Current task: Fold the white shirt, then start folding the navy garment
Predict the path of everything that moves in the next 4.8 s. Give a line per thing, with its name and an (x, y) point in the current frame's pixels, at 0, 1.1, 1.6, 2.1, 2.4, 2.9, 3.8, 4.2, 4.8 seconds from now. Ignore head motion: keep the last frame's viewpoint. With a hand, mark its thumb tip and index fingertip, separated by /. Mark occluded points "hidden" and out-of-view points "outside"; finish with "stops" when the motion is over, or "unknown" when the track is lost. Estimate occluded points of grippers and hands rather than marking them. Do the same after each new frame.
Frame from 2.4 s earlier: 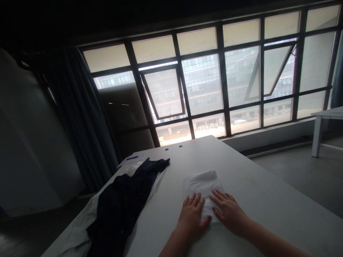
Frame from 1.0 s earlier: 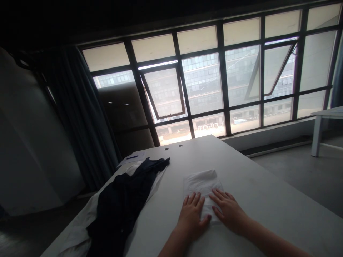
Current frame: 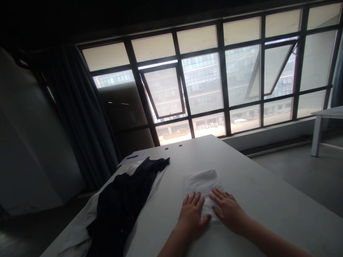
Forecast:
folded white shirt: (204, 194) (204, 194) (204, 194) (204, 194) (204, 195) (210, 212) (205, 209) (207, 204) (208, 198)

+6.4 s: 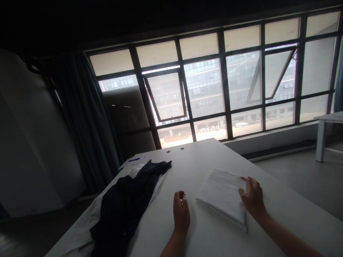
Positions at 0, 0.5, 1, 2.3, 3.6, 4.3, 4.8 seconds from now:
folded white shirt: (224, 194) (222, 193) (226, 181) (228, 161) (230, 161) stops
navy garment: (127, 206) (127, 206) (127, 206) (127, 206) (132, 197) (138, 192) (183, 208)
left hand: (184, 196)/(185, 195) (203, 212)/(205, 208) (197, 209)/(200, 203) (199, 211)/(202, 208) (127, 189)/(117, 190) (130, 178)/(131, 174) (186, 197)/(195, 193)
right hand: (241, 188)/(241, 179) (223, 245)/(209, 212) (213, 216)/(205, 203) (217, 175)/(221, 167) (212, 200)/(213, 192) (214, 201)/(214, 192) (206, 215)/(200, 192)

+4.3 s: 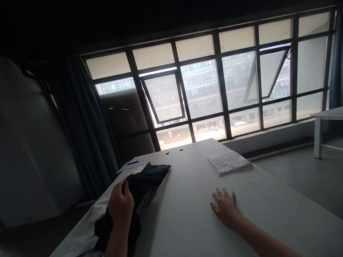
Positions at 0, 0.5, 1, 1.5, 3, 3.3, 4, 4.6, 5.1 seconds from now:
navy garment: (134, 198) (181, 213) (179, 206) (181, 211) (193, 211) (195, 208) (205, 216) (204, 211) (204, 211)
left hand: (127, 184)/(127, 179) (182, 202)/(191, 197) (152, 184)/(153, 177) (143, 181)/(138, 180) (126, 191)/(126, 192) unknown
right hand: (213, 204)/(213, 194) (205, 218)/(198, 195) (215, 177)/(217, 181) (213, 190)/(217, 186) (241, 174)/(243, 176) (246, 158)/(248, 158) (244, 164)/(245, 161) (206, 209)/(207, 196) (203, 215)/(200, 201)

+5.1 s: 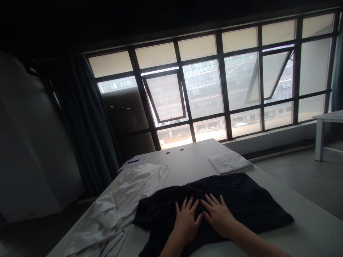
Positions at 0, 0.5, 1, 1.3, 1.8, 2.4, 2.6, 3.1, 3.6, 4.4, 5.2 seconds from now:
navy garment: (204, 210) (204, 208) (203, 207) (203, 203) (202, 200) (203, 197) (203, 198) (203, 199) (204, 196) (203, 199) (205, 195)
left hand: (202, 214)/(199, 200) (218, 231)/(210, 209) (207, 234)/(198, 205) (187, 233)/(184, 215) (180, 251)/(184, 210) (171, 211)/(174, 208) (178, 211)/(178, 209) (202, 229)/(207, 217) (163, 206)/(171, 200) (172, 218)/(174, 216) (188, 211)/(194, 204)
right hand: (203, 213)/(200, 200) (207, 204)/(208, 192) (206, 213)/(206, 210) (208, 231)/(207, 212) (214, 207)/(208, 204) (213, 209)/(210, 202) (214, 209)/(210, 202) (215, 206)/(210, 202) (216, 202)/(212, 200) (208, 211)/(203, 211) (205, 207)/(204, 210)

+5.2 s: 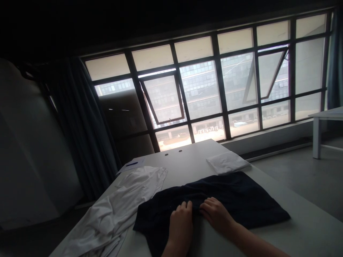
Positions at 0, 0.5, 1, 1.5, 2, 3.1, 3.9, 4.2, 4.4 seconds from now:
navy garment: (202, 198) (203, 197) (201, 198) (203, 197) (205, 198) (203, 203) (199, 205) stops
left hand: (184, 215)/(191, 207) (157, 204)/(159, 201) (158, 188)/(156, 200) (170, 191)/(167, 201) (172, 193)/(168, 203) (206, 253)/(194, 216) outside/(175, 209) (180, 220)/(178, 203) (182, 234)/(177, 205)
right hand: (202, 209)/(201, 213) (204, 203)/(203, 205) (206, 201)/(203, 201) (193, 238)/(190, 232) (188, 244)/(181, 225) (217, 220)/(209, 204) (211, 207)/(207, 205) (211, 209)/(209, 195) (214, 212)/(210, 196)

